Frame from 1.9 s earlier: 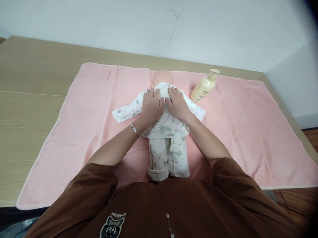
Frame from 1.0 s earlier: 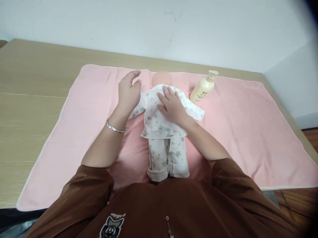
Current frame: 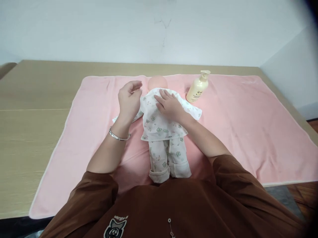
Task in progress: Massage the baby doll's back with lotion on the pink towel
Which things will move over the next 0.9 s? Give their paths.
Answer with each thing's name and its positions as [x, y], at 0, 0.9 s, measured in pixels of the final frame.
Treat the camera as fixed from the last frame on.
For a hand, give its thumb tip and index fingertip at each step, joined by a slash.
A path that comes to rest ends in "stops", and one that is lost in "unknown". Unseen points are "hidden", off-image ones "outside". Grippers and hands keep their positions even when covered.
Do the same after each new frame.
left hand: [142, 87]/[142, 83] [194, 63]/[199, 69]
right hand: [159, 103]/[156, 95] [203, 77]/[197, 70]

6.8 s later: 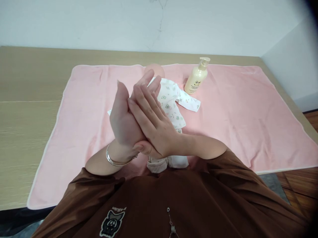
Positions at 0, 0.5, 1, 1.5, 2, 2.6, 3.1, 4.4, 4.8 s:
baby doll in white patterned pajamas: [166, 111] [166, 111] [166, 111] [159, 115] stops
right hand: [125, 148]/[119, 107] [140, 131]/[129, 87] [129, 152]/[117, 109] [153, 103]/[148, 95] [156, 100]/[153, 89] [157, 94]/[153, 85] [158, 93]/[156, 83] [159, 98]/[161, 85] [161, 91]/[163, 82]

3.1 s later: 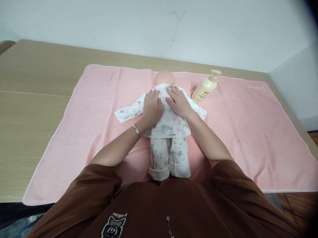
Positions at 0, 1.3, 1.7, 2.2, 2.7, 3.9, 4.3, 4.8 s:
left hand: [160, 99]/[161, 92] [160, 100]/[160, 93] [161, 100]/[159, 91] [161, 99]/[159, 91] [161, 99]/[159, 91] [162, 100]/[159, 92] [167, 104]/[163, 94] [162, 98]/[160, 91]
right hand: [167, 98]/[165, 88] [167, 104]/[170, 92] [170, 97]/[172, 89] [170, 98]/[171, 89] [169, 98]/[171, 89] [168, 102]/[171, 93] [172, 96]/[172, 89] [168, 98]/[170, 89]

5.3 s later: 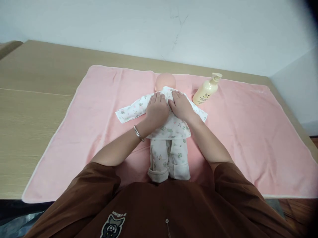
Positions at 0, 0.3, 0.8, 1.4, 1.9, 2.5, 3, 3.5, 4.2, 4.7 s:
yellow lotion pump bottle: [207, 91] [207, 91] [207, 91] [207, 91] [207, 91] [207, 91] [207, 91] [207, 91] [206, 89] [201, 95]
left hand: [166, 102]/[162, 94] [163, 100]/[161, 96] [163, 98]/[163, 99] [163, 99]/[163, 95] [155, 90]/[157, 87] [150, 86]/[150, 79] [150, 87]/[151, 78] [153, 89]/[155, 80] [195, 57]/[203, 66] [200, 64]/[207, 73]
right hand: [170, 100]/[171, 93] [169, 102]/[170, 98] [169, 102]/[168, 97] [168, 101]/[167, 94] [166, 100]/[166, 88] [163, 104]/[162, 92] [162, 106]/[161, 96] [170, 101]/[165, 89] [215, 78]/[215, 67] [208, 81]/[207, 73]

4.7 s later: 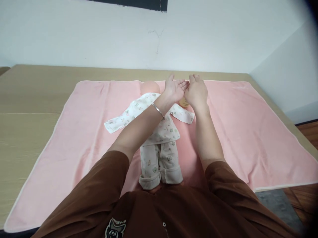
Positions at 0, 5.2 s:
left hand: [177, 70]/[186, 77] [47, 121]/[120, 87]
right hand: [188, 85]/[186, 77] [140, 165]/[125, 125]

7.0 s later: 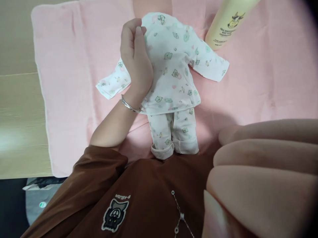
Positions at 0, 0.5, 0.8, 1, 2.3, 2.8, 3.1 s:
baby doll in white patterned pajamas: [166, 83] [166, 83] [166, 83] [166, 83] [166, 92] stops
left hand: [132, 32]/[141, 26] [136, 32]/[142, 25] [138, 33]/[141, 23] [140, 38]/[141, 22] [153, 48]/[148, 29] [158, 54]/[153, 40] [157, 53]/[153, 39]

